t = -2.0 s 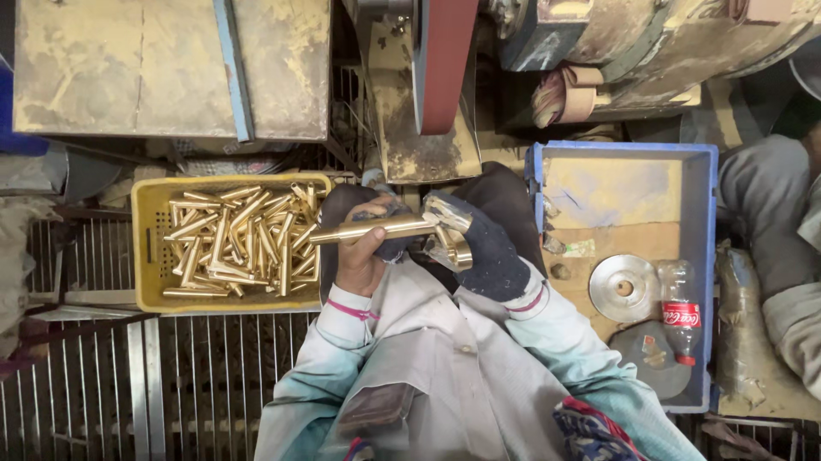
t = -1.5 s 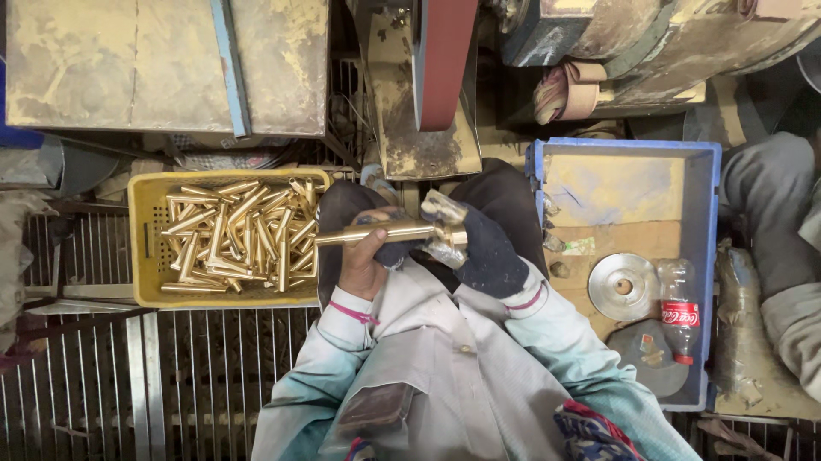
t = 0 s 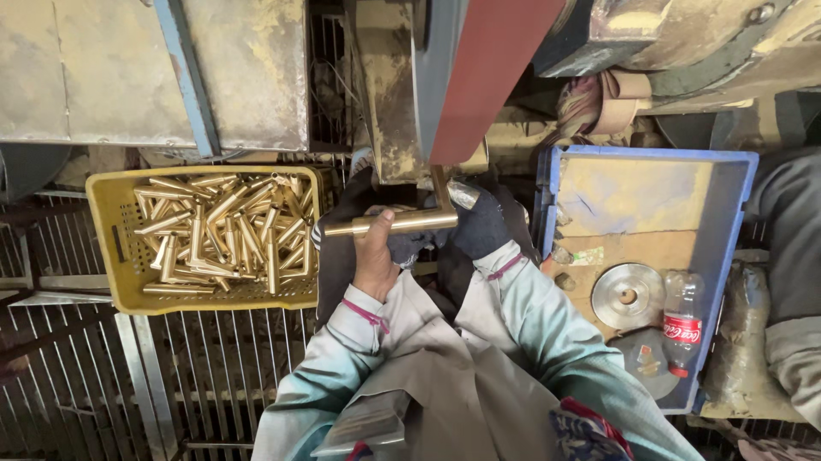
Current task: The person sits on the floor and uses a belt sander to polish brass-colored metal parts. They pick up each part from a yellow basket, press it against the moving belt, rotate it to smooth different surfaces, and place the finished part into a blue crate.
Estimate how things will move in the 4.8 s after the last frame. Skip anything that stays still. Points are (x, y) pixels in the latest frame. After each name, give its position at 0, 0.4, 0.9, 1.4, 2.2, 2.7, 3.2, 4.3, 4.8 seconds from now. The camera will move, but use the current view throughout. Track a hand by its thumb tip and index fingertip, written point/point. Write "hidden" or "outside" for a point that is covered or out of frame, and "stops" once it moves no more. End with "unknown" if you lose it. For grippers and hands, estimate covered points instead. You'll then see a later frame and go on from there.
brass L-shaped lever handle: (417, 222) (412, 203) (411, 189) (404, 180) (419, 295) (423, 347) (427, 359) (409, 241) (413, 204)
dark blue rag: (403, 243) (404, 228) (402, 216) (400, 205) (402, 307) (405, 333) (399, 343) (390, 264) (398, 231)
left hand: (388, 213)/(392, 210) (384, 191)/(389, 190) (382, 174)/(387, 173) (380, 163)/(387, 161) (393, 296)/(396, 282) (396, 370)/(400, 332) (388, 376)/(395, 343) (382, 234)/(390, 229) (385, 194)/(392, 192)
right hand: (447, 213)/(443, 196) (446, 185)/(435, 187) (455, 171)/(434, 177) (452, 157)/(439, 162) (442, 275)/(433, 253) (464, 291)/(450, 266) (467, 297)/(453, 269) (440, 235)/(430, 214) (440, 212)/(446, 187)

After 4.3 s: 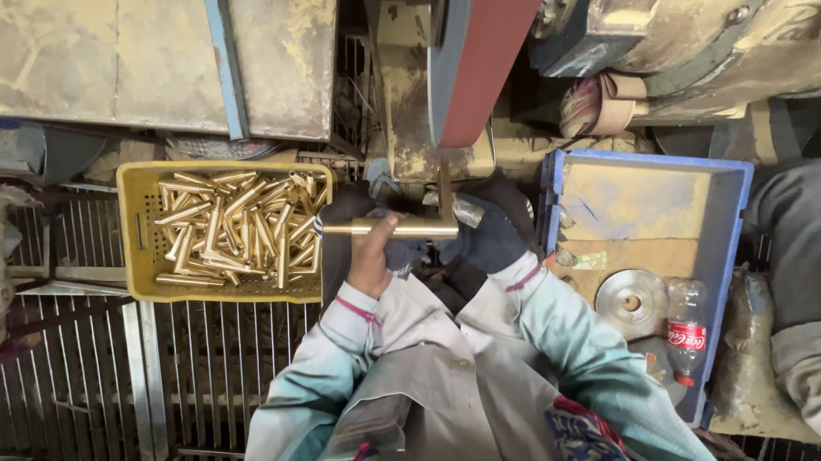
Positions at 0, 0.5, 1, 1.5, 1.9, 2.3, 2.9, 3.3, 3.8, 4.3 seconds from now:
brass L-shaped lever handle: (418, 228) (423, 197) (424, 184) (419, 170) (420, 166) (429, 250) (467, 254) (448, 260) (509, 229) (489, 230)
dark blue rag: (399, 251) (408, 222) (411, 209) (411, 193) (411, 186) (410, 262) (428, 266) (394, 305) (348, 267) (370, 257)
left hand: (393, 220)/(401, 217) (397, 185)/(404, 185) (397, 172)/(403, 167) (398, 152)/(403, 151) (393, 158)/(402, 153) (415, 261)/(407, 250) (446, 315)/(452, 291) (411, 307)/(394, 282) (362, 269)/(337, 244) (383, 269)/(366, 242)
right hand: (449, 223)/(439, 203) (449, 206)/(455, 183) (465, 174)/(447, 180) (456, 160)/(445, 167) (452, 156)/(439, 160) (468, 260)/(438, 245) (450, 281)/(418, 266) (448, 276)/(423, 262) (520, 243)/(496, 221) (472, 259)/(473, 227)

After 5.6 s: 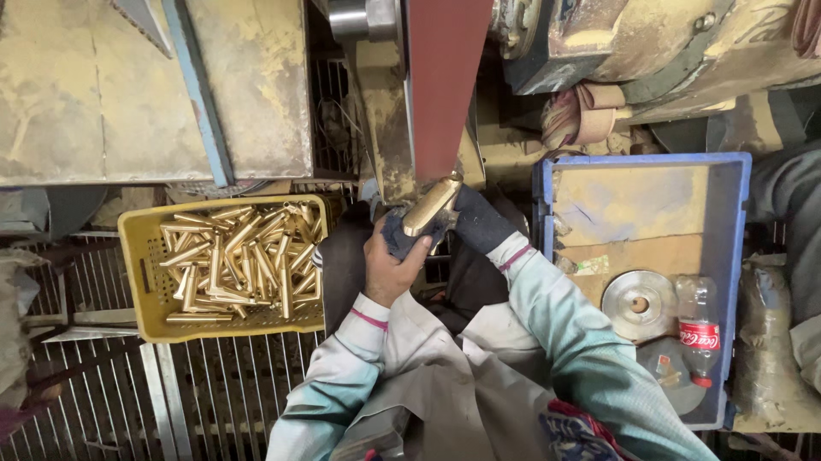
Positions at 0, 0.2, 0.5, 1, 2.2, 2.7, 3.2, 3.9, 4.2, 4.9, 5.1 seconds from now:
brass L-shaped lever handle: (436, 202) (436, 201) (437, 197) (444, 193) (453, 192) (444, 258) (447, 292) (438, 216) (442, 189) (454, 194) (454, 189)
dark blue rag: (404, 233) (403, 231) (393, 227) (393, 218) (414, 192) (363, 273) (337, 268) (376, 232) (378, 208) (384, 201) (383, 196)
left hand: (427, 239)/(407, 213) (424, 234)/(405, 210) (413, 228)/(397, 205) (380, 203)/(376, 194) (395, 159)/(411, 163) (361, 280)/(360, 249) (355, 271)/(329, 248) (397, 239)/(387, 215) (394, 206)/(387, 189) (397, 192)/(398, 195) (396, 187)/(398, 190)
right hand: (434, 212)/(428, 199) (433, 213)/(431, 197) (434, 215)/(433, 191) (432, 215)/(436, 187) (426, 217)/(447, 197) (450, 273)/(457, 233) (457, 299)/(462, 253) (448, 238)/(451, 207) (441, 216)/(448, 187) (439, 212)/(436, 200) (438, 208)/(439, 197)

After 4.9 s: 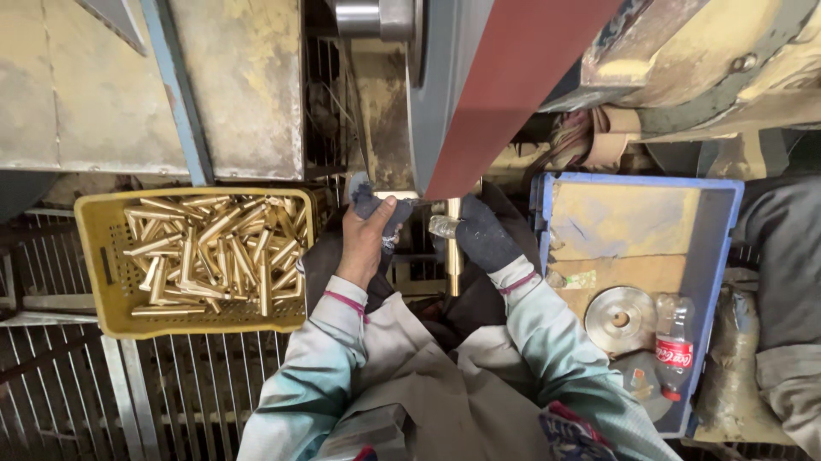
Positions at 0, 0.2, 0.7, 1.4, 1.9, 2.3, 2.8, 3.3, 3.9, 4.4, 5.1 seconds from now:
brass L-shaped lever handle: (452, 205) (451, 199) (450, 231) (456, 314) (469, 275) (478, 229) (474, 212) (457, 208) (477, 206) (447, 206) (448, 203)
dark blue rag: (377, 206) (376, 200) (372, 241) (321, 271) (405, 261) (424, 220) (419, 209) (399, 210) (421, 207) (384, 207) (387, 205)
left hand: (391, 198)/(391, 200) (390, 192)/(392, 194) (405, 249)/(385, 209) (347, 279)/(329, 261) (425, 272)/(426, 246) (438, 225)/(447, 215) (433, 208)/(439, 202) (411, 204)/(417, 203) (430, 203)/(436, 200) (398, 202)/(403, 199) (401, 201)/(406, 201)
right hand: (435, 224)/(432, 210) (434, 219)/(435, 206) (452, 247)/(461, 218) (466, 324)/(486, 285) (476, 299)/(497, 263) (480, 263)/(506, 225) (471, 242)/(493, 215) (451, 233)/(466, 210) (470, 232)/(484, 208) (439, 226)/(450, 205) (439, 223)/(450, 210)

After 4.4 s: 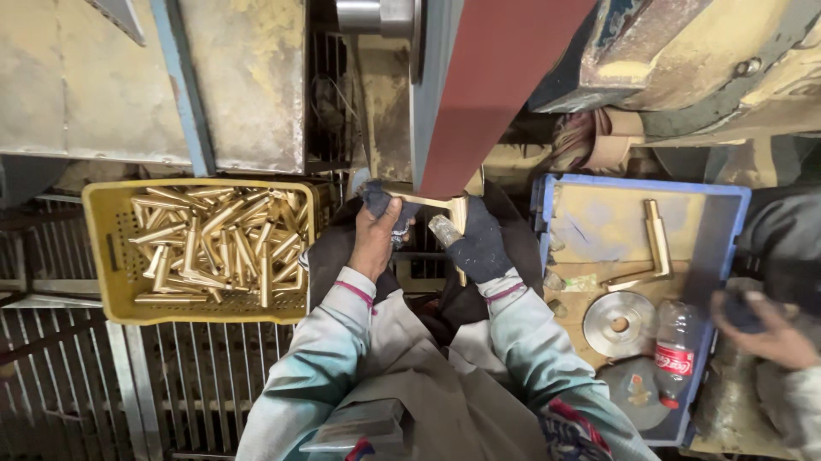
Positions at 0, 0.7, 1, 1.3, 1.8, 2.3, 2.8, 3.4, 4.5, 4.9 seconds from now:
brass L-shaped lever handle: (446, 204) (448, 201) (473, 205) (471, 206) (475, 204) (454, 201) (481, 204) (476, 202) (483, 199) (508, 286)
dark blue rag: (384, 204) (387, 202) (412, 199) (410, 201) (414, 199) (388, 198) (420, 201) (416, 198) (426, 198) (416, 280)
left hand: (398, 198)/(403, 195) (401, 198)/(407, 198) (425, 198)/(430, 197) (423, 198)/(429, 199) (427, 195)/(432, 193) (402, 194)/(405, 194) (430, 196)/(437, 193) (430, 193)/(436, 191) (439, 190)/(443, 186) (448, 302)/(439, 259)
right hand: (437, 223)/(449, 203) (437, 221)/(448, 208) (460, 223)/(475, 206) (457, 224)/(472, 210) (460, 224)/(474, 207) (433, 216)/(445, 207) (462, 223)/(474, 212) (458, 221)/(468, 212) (471, 225)/(479, 209) (501, 305)/(532, 268)

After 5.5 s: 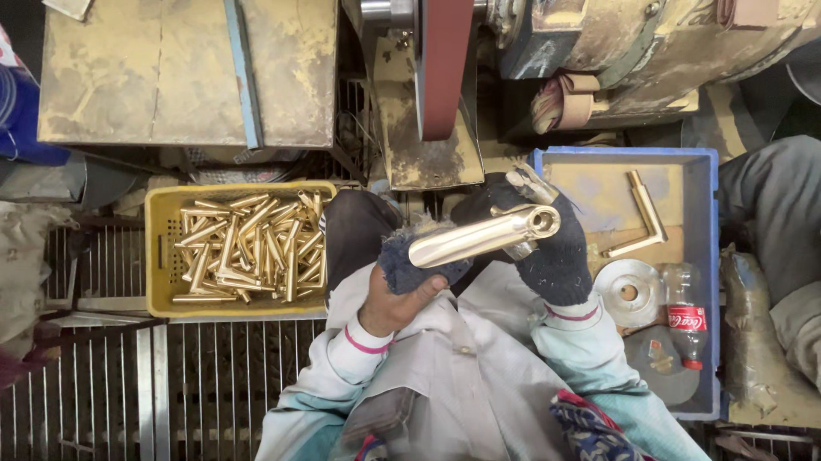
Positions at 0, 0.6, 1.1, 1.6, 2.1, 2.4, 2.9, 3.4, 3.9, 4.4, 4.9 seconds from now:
brass L-shaped lever handle: (490, 234) (510, 255) (510, 276) (515, 280) (498, 266) (498, 259) (504, 245) (496, 235) (503, 246) (501, 244) (496, 206)
dark blue rag: (410, 264) (431, 297) (446, 327) (445, 309) (435, 283) (430, 275) (425, 274) (426, 273) (445, 280) (441, 273) (437, 198)
left hand: (443, 281)/(436, 234) (460, 319)/(451, 264) (470, 358)/(480, 307) (458, 338)/(470, 290) (450, 303)/(448, 274) (444, 290)/(438, 266) (439, 286)/(427, 260) (446, 291)/(438, 255) (476, 298)/(461, 252) (471, 286)/(462, 245) (454, 206)/(460, 193)
right hand: (499, 224)/(517, 181) (519, 213)/(523, 180) (497, 231)/(504, 203) (522, 216)/(496, 197) (512, 211)/(481, 190) (493, 216)/(476, 190) (468, 225)/(482, 193) (493, 212)/(491, 188) (512, 229)/(509, 200) (513, 237)/(508, 214) (492, 224)/(518, 195)

